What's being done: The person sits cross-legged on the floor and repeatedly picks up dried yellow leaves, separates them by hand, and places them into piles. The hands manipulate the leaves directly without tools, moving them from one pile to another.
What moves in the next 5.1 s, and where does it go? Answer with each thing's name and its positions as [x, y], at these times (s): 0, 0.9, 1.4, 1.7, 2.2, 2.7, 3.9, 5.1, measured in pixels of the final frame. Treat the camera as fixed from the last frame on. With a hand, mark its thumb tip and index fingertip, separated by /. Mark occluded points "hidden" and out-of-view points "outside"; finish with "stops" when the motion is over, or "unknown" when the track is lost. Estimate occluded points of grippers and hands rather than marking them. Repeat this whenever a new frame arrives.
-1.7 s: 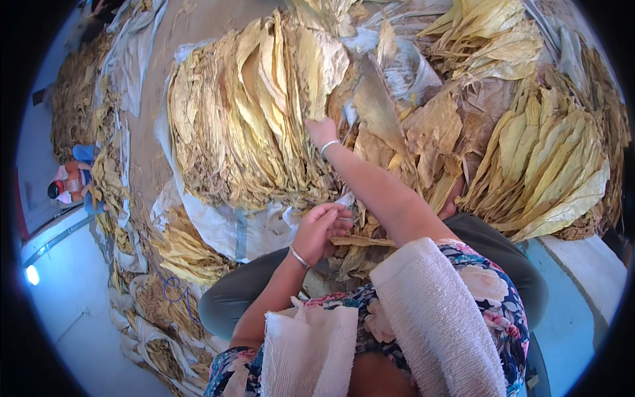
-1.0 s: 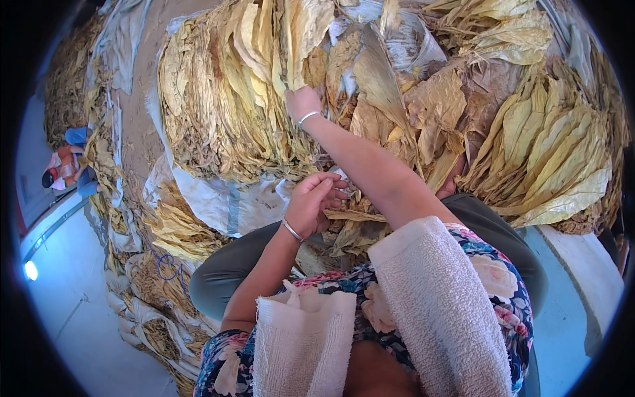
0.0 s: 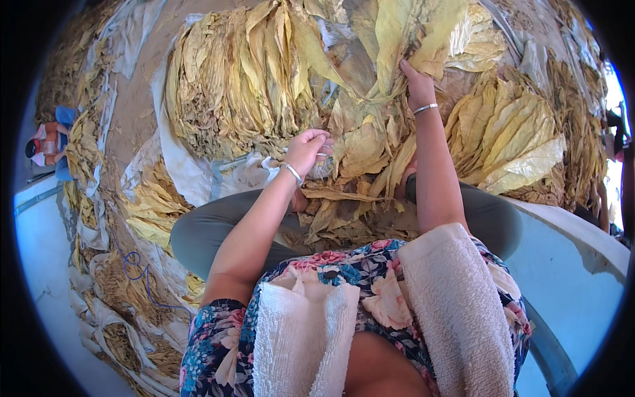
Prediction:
golden oval tobacco leaf: [422, 30] [345, 88] [353, 104] [317, 135] [345, 176] [360, 201] [310, 183] outside
broad pale yellow tobacco leaf: [387, 40] [306, 88] [303, 93] [316, 80] stops
left hand: [323, 136]/[328, 136] [317, 156]/[318, 157] [317, 142]/[321, 148] [307, 163]/[309, 163] [311, 193]/[311, 195] [276, 221]/[270, 224] [220, 192]/[223, 191] [324, 138]/[328, 132]
right hand: [400, 64]/[401, 59] [344, 153]/[353, 148] [345, 141]/[336, 143] [306, 196]/[302, 201] [361, 140]/[351, 143] [394, 119]/[383, 117] [338, 149]/[337, 146] outside

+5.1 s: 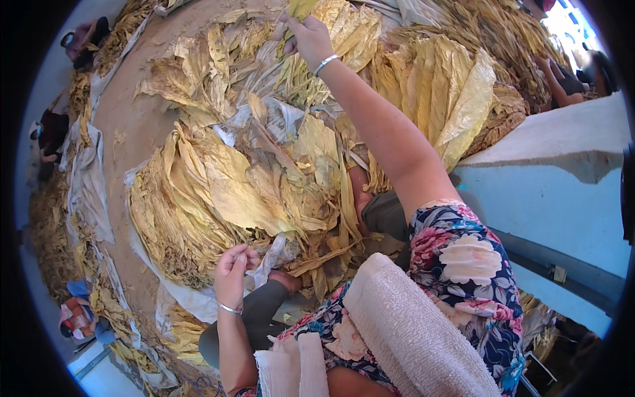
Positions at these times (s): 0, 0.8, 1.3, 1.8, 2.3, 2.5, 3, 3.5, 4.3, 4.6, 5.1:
golden oval tobacco leaf: [303, 8] [343, 45] [327, 48] stops
broad pale yellow tobacco leaf: [243, 194] [243, 194] [232, 191] [233, 191] [238, 196] [227, 221] [154, 233] [162, 227] [224, 245] [217, 257] [240, 214]
folded yellow tobacco leaf: hidden hidden hidden hidden hidden hidden [231, 184] [246, 177] [234, 238] [226, 249] [250, 211]
left hand: [243, 255]/[245, 246] [262, 261]/[263, 248] [269, 265]/[268, 254] [268, 264]/[265, 256] [262, 250]/[256, 242] [254, 250]/[259, 251] [193, 250]/[197, 248] [211, 253]/[214, 256] [268, 259]/[270, 253] [254, 265]/[256, 260] [286, 266]/[290, 267]
right hand: [292, 24]/[285, 26] [314, 82]/[314, 83] [276, 214]/[274, 201] [272, 205]/[273, 194] [260, 180]/[261, 181] [240, 223]/[237, 221] [289, 215]/[290, 211] [289, 199]/[289, 200] [283, 273]/[281, 263] [271, 282]/[267, 273] [270, 249]/[269, 251]

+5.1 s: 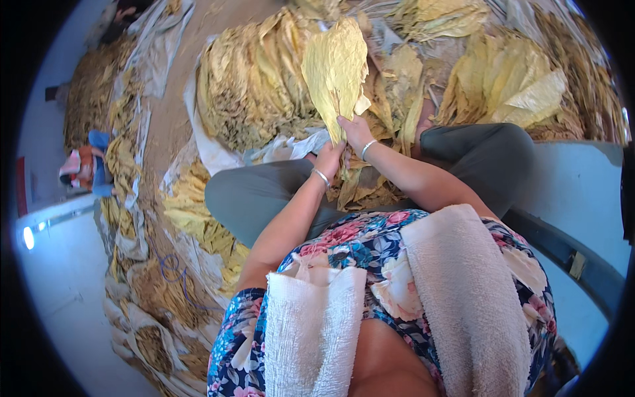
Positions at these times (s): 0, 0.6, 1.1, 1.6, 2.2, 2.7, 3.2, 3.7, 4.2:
broad pale yellow tobacco leaf: [334, 69] [390, 23] outside [437, 4] stops
folded yellow tobacco leaf: [339, 77] [386, 35] outside hidden hidden hidden hidden hidden hidden
long yellow tobacco leaf: hidden [326, 47] [326, 47] [326, 47] [331, 47] [322, 57] [305, 81] [331, 104] [319, 89]
left hand: [343, 143]/[346, 146] [335, 114]/[334, 113] [357, 123]/[361, 122] [363, 133]/[367, 136] [346, 130]/[353, 132] [314, 105]/[314, 106] [316, 108]/[316, 99] [330, 105]/[327, 108] [310, 104]/[319, 105]
right hand: [340, 117]/[335, 121] [363, 69]/[361, 69] [421, 21]/[422, 14] [358, 48]/[359, 49] [340, 48]/[339, 51] [330, 71]/[335, 77] [322, 97]/[329, 94] [333, 100]/[332, 104] [348, 89]/[343, 90]

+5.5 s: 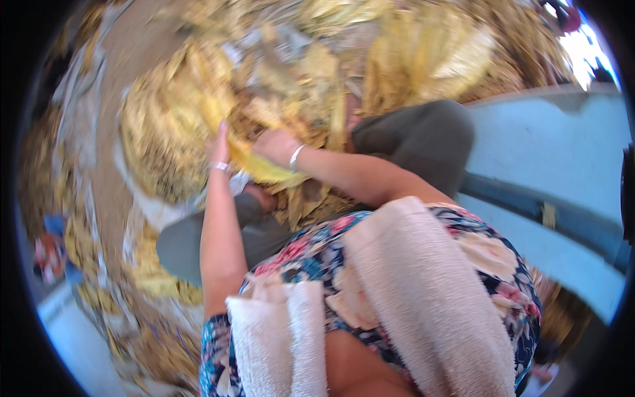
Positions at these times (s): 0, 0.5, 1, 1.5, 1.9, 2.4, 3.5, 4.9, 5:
long yellow tobacco leaf: [238, 144] [232, 129] [235, 130] [224, 123] [232, 139] [306, 28] [444, 57] [445, 51] [445, 51]
left hand: [222, 124]/[219, 129] [194, 130]/[207, 123] [190, 111]/[205, 101] [172, 105]/[185, 94] [189, 109]/[195, 103] [234, 108]/[241, 109] [249, 116]/[255, 116] [230, 133]/[232, 134] [232, 137]/[235, 137]
right hand: [264, 155]/[264, 152] [263, 122]/[263, 126] [263, 144]/[256, 138] [277, 150]/[273, 148] [287, 166]/[282, 160] [344, 28]/[334, 26] [436, 70]/[441, 71] [222, 130]/[235, 128] [218, 134]/[235, 132]

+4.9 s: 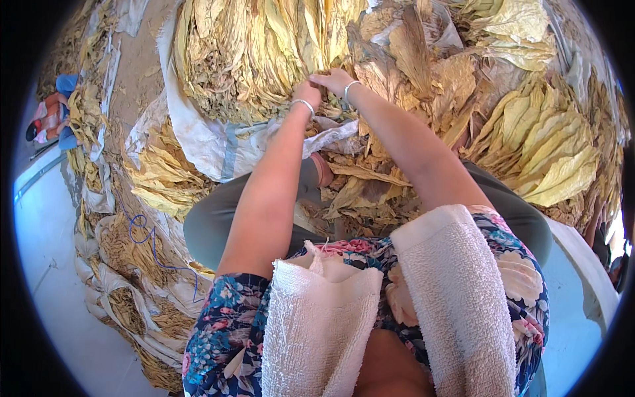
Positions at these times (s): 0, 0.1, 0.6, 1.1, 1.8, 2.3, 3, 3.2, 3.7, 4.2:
bunch of yellow tobacco leaves: [325, 35] [325, 35] [319, 29] [313, 34] outside [364, 77] [365, 88] [352, 83] [357, 79] [352, 83]
narrow yellow-brown tobacco leaf: hidden hidden hidden hidden hidden hidden [391, 89] [410, 88] [417, 76] [391, 91]
left hand: [317, 86]/[317, 85] [317, 91]/[320, 92] [305, 78]/[309, 76] [281, 86]/[288, 82] [292, 88]/[295, 83] [362, 117]/[366, 125] [366, 136]/[365, 136] [357, 136]/[357, 136] [360, 120]/[356, 120] [354, 126]/[349, 130]
right hand: [310, 79]/[325, 80] [302, 79]/[322, 84] [320, 63]/[328, 64] [298, 69]/[305, 73] [416, 24]/[416, 31] [368, 133]/[361, 136] [386, 134]/[384, 140] [413, 127]/[407, 133] [428, 124]/[429, 125] [399, 143]/[400, 139]

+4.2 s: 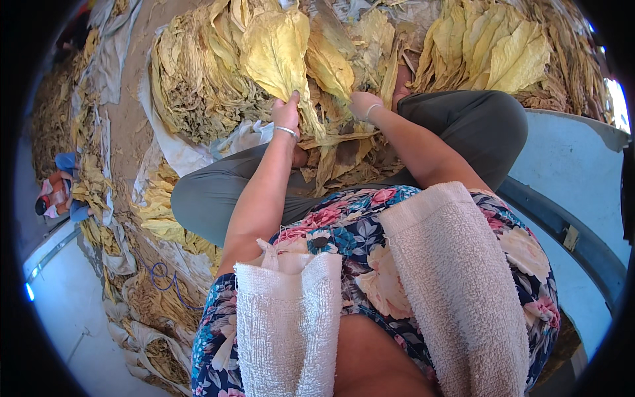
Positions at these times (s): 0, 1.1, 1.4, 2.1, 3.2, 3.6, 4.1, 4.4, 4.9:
bunch of yellow tobacco leaves: [277, 55] [285, 75] [294, 66] [295, 61] [301, 61] [299, 59] [277, 68] [265, 49] [270, 80]
small yellow tobacco leaf: hidden [259, 86] [260, 84] [184, 319] [228, 329] [229, 323] [207, 319] stops
left hand: [296, 91]/[295, 97] [305, 103]/[313, 106] [294, 105]/[295, 111] [211, 281]/[213, 277] [254, 302]/[257, 299] [260, 275]/[261, 273] [227, 271]/[226, 269] [153, 252]/[149, 249] [283, 123]/[288, 125]
right hand: [353, 105]/[355, 103] [318, 95]/[324, 101] [312, 98]/[313, 102] [330, 85]/[331, 88] [320, 79]/[323, 84] [318, 75]/[321, 79] [306, 88]/[307, 91] [294, 87]/[294, 89] [298, 112]/[299, 119]

